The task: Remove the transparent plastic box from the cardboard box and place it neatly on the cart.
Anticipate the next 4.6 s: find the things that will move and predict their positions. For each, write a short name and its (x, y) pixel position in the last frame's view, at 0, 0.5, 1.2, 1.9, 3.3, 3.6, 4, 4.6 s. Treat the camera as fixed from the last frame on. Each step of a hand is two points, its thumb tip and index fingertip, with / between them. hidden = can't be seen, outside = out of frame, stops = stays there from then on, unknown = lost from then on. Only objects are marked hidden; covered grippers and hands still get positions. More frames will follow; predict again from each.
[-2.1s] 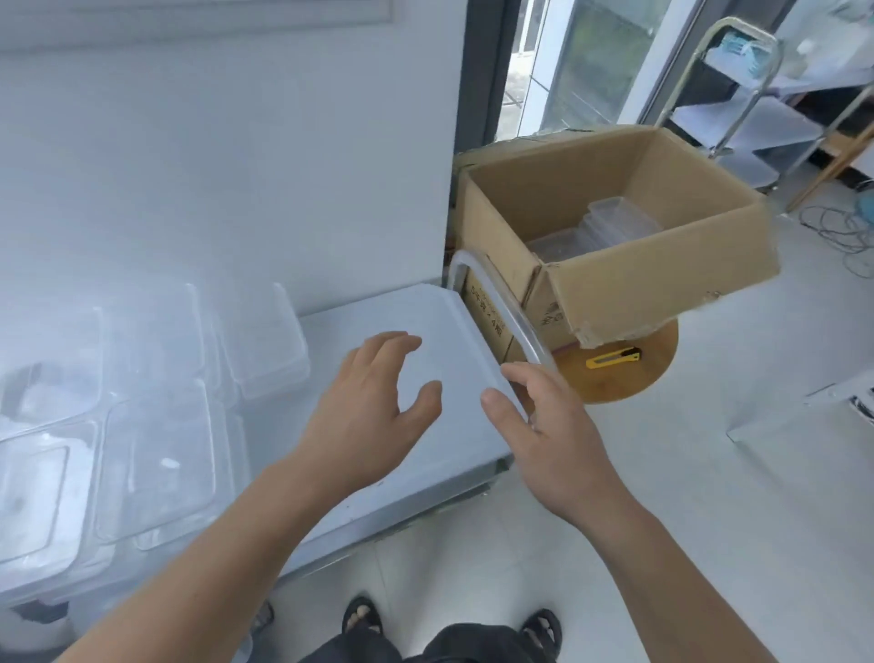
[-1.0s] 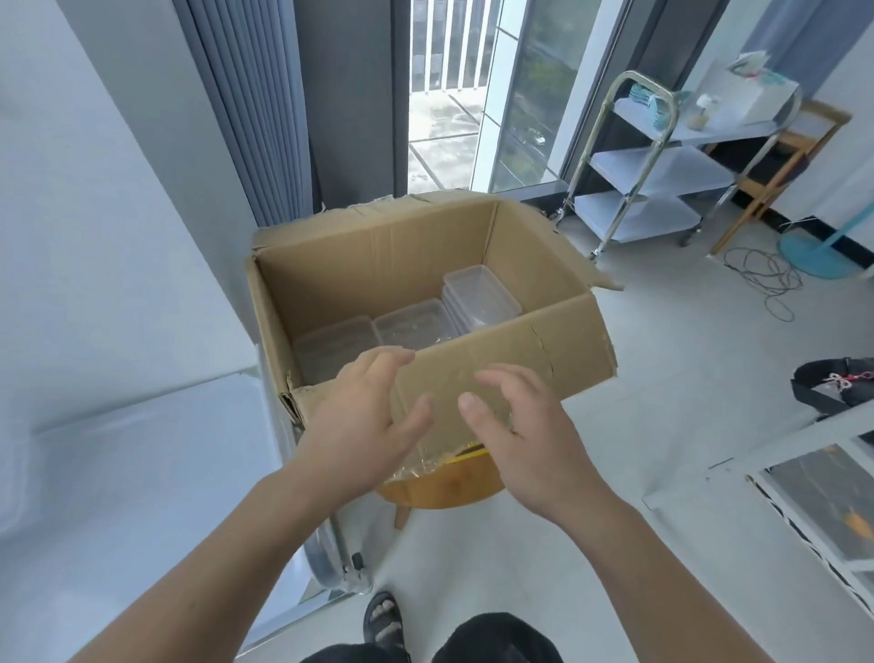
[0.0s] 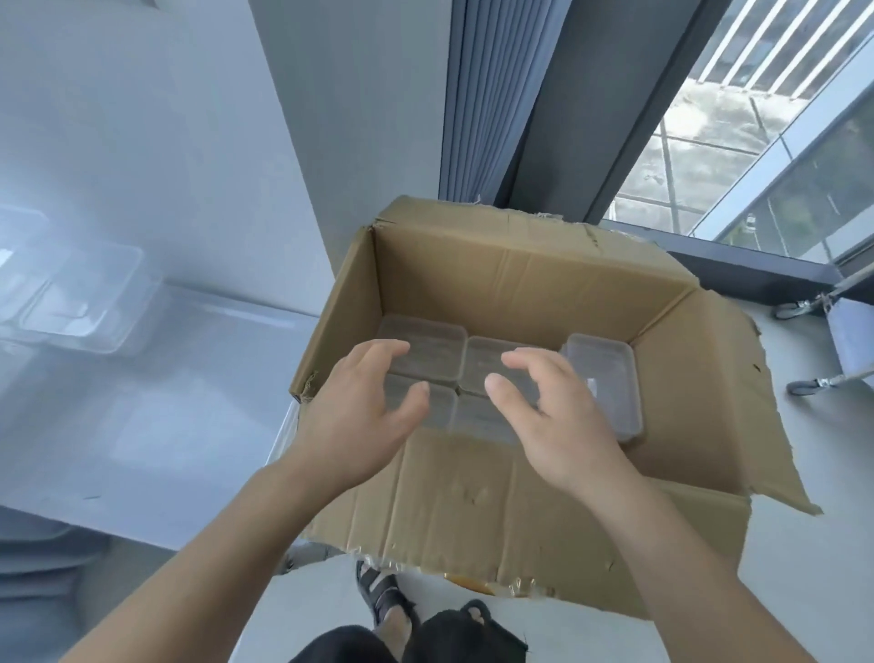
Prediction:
clear plastic lidded box: (418, 406) (418, 406) (408, 419) (448, 317) (406, 335) (411, 334) (410, 309) (218, 456)
clear plastic lidded box: (422, 347) (422, 347) (422, 347) hidden (436, 346) (443, 348) (449, 315) (386, 365)
left hand: (422, 378)/(407, 335) (403, 344)/(390, 313) (407, 336)/(387, 319) (428, 298)/(413, 297) (389, 315)/(383, 315) (394, 315)/(388, 310) (387, 293)/(395, 289) (185, 484)/(150, 454)
right hand: (493, 374)/(498, 351) (437, 364)/(450, 343) (422, 416)/(430, 397) (468, 340)/(474, 318) (440, 368)/(445, 344) (429, 379)/(445, 351) (458, 335)/(461, 304) (409, 419)/(421, 330)

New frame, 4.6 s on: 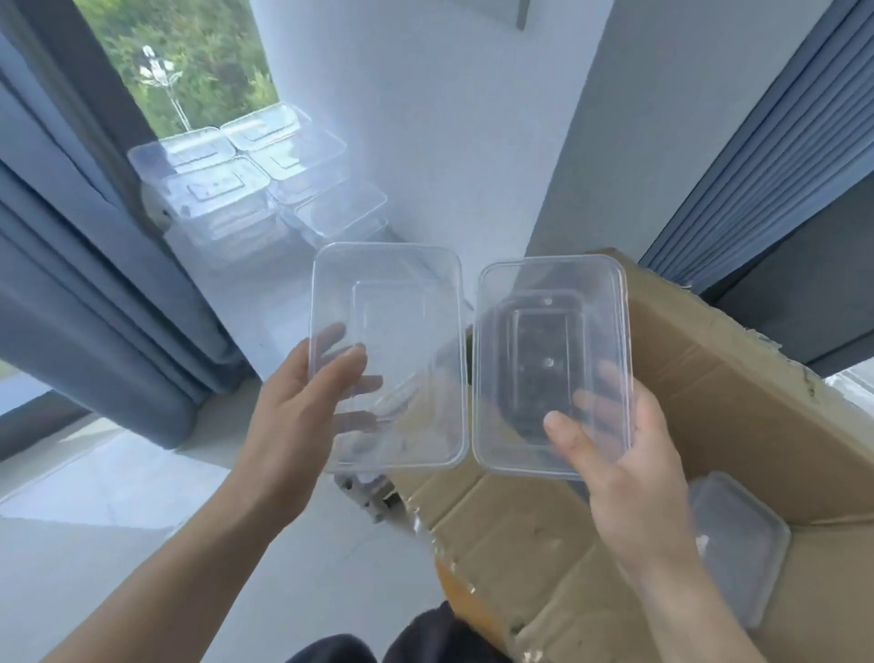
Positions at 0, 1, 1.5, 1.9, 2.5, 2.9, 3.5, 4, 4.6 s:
clear plastic lidded box: (389, 355) outside outside outside (85, 131) (156, 102) (221, 100) (247, 108) (237, 104)
clear plastic lidded box: (552, 365) outside outside outside (165, 149) (214, 132) (310, 160) (336, 187) (340, 183)
left hand: (368, 356)/(353, 326) outside outside outside (69, 119)/(83, 124) (144, 88)/(173, 99) (210, 88)/(236, 102) (235, 94)/(256, 107) (228, 94)/(244, 102)
right hand: (550, 418)/(596, 355) outside outside outside (124, 159)/(190, 147) (177, 136)/(232, 143) (298, 169)/(312, 169) (323, 193)/(340, 198) (326, 189)/(345, 199)

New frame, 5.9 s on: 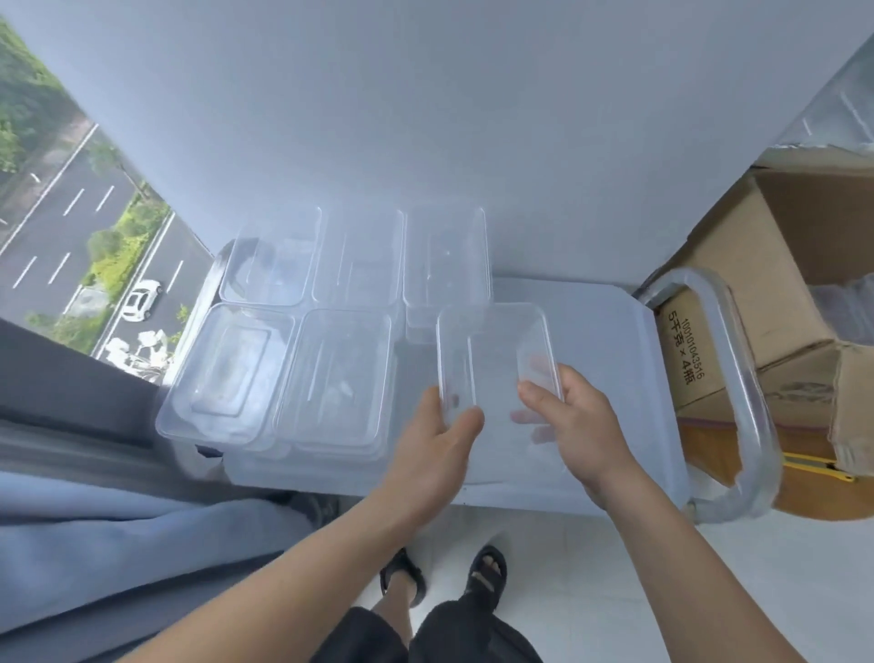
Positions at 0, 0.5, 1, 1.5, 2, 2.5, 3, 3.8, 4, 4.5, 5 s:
clear plastic lidded box: (498, 390) (447, 414) (436, 404) stops
left hand: (472, 407)/(475, 391) (418, 444)/(428, 457) (412, 452)/(419, 463) (415, 449)/(422, 459) (468, 479)/(455, 467) (607, 524)/(582, 462) outside outside outside outside outside
right hand: (520, 380)/(523, 366) (462, 408)/(468, 414) (450, 405)/(454, 401) (455, 401)/(459, 410) (508, 424)/(524, 407) (721, 575)/(721, 521) outside outside outside outside outside

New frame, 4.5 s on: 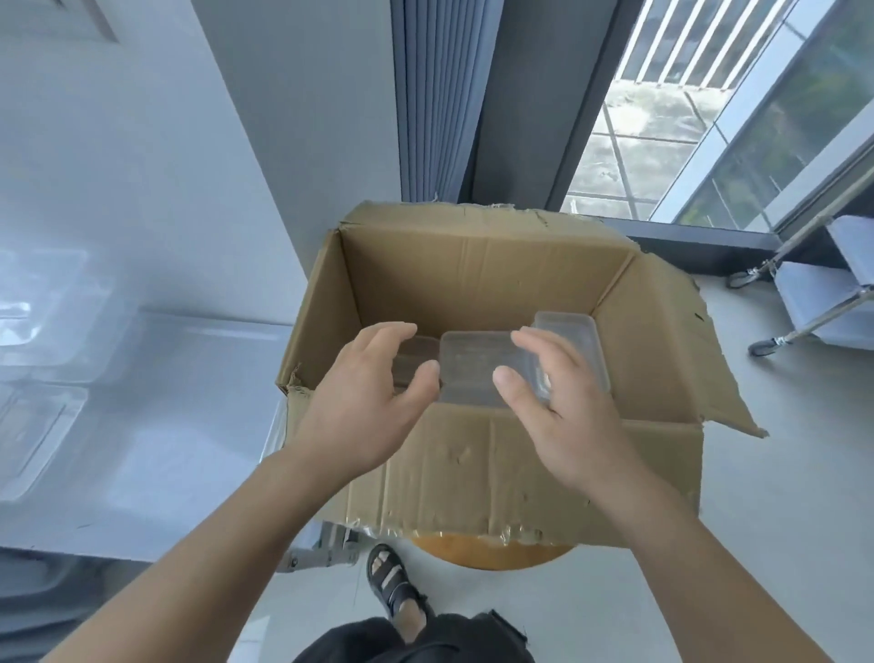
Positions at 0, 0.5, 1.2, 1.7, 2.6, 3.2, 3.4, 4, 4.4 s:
clear plastic lidded box: (486, 364) (486, 364) (477, 354) (477, 367) (405, 286) (404, 308) (404, 316) (409, 291) (377, 284)
clear plastic lidded box: hidden (485, 414) (485, 414) (485, 414) (485, 414) (485, 414) (481, 417) (479, 383) (468, 309)
left hand: (431, 359)/(415, 318) (423, 309)/(406, 289) (448, 311)/(425, 301) (444, 314)/(421, 307) (372, 273)/(384, 277) (381, 292)/(371, 302) (383, 301)/(372, 312) (384, 287)/(397, 294) (343, 277)/(355, 297)
right hand: (502, 370)/(504, 333) (464, 318)/(469, 293) (472, 344)/(477, 322) (475, 352)/(480, 340) (429, 269)/(442, 274) (455, 388)/(458, 375) (472, 410)/(477, 397) (460, 378)/(473, 365) (461, 295)/(463, 294)

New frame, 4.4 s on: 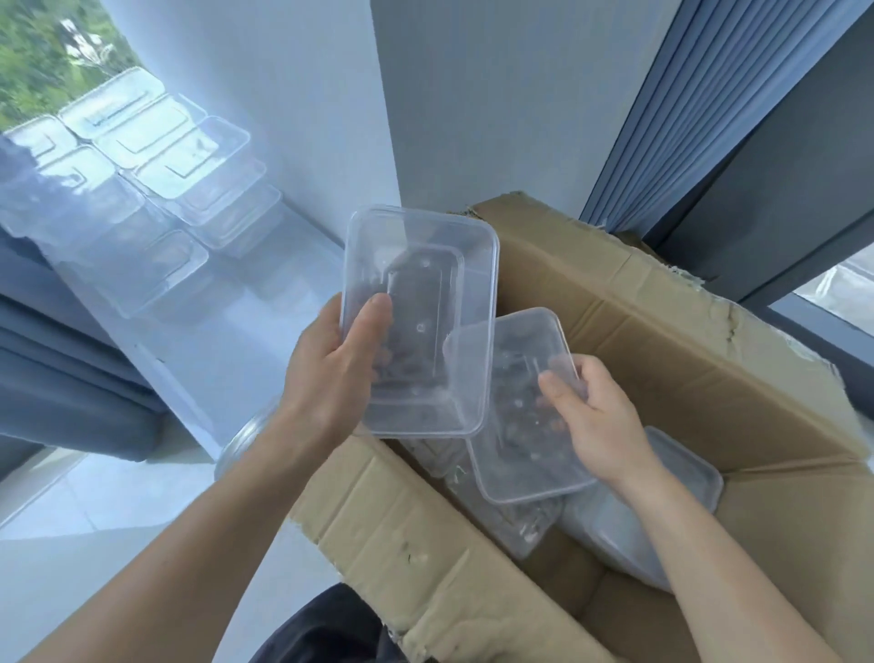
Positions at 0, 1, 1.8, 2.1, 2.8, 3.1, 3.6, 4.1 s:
clear plastic lidded box: (419, 323) outside outside outside outside outside outside (1, 129)
clear plastic lidded box: (522, 406) outside outside outside outside outside outside (98, 237)
left hand: (384, 296)/(395, 320) outside outside outside outside outside outside outside
right hand: (541, 370)/(545, 369) outside outside outside outside outside outside/(28, 188) (117, 240)/(126, 244)

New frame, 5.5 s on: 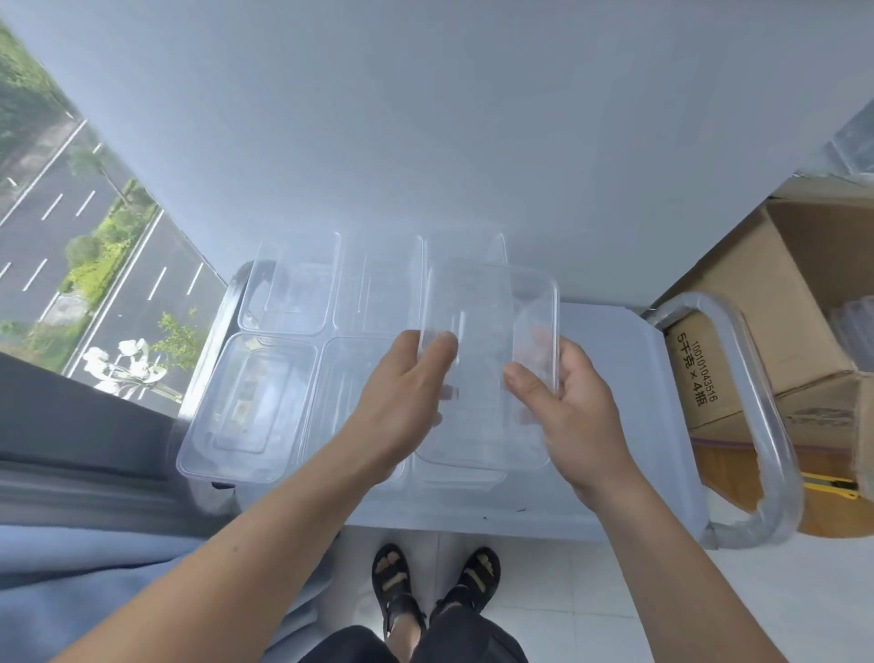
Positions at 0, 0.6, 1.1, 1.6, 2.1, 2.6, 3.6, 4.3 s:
clear plastic lidded box: (488, 365) (470, 406) (463, 405) (462, 406) (459, 396) stops
left hand: (458, 329)/(459, 342) (446, 475)/(450, 474) (441, 481)/(448, 470) (442, 482)/(441, 464) (452, 509)/(440, 477) (606, 572)/(576, 505) outside outside
right hand: (507, 362)/(518, 333) (487, 398)/(490, 388) (480, 398)/(489, 396) (478, 402)/(498, 399) (495, 425)/(509, 419) (674, 572)/(671, 517) outside outside

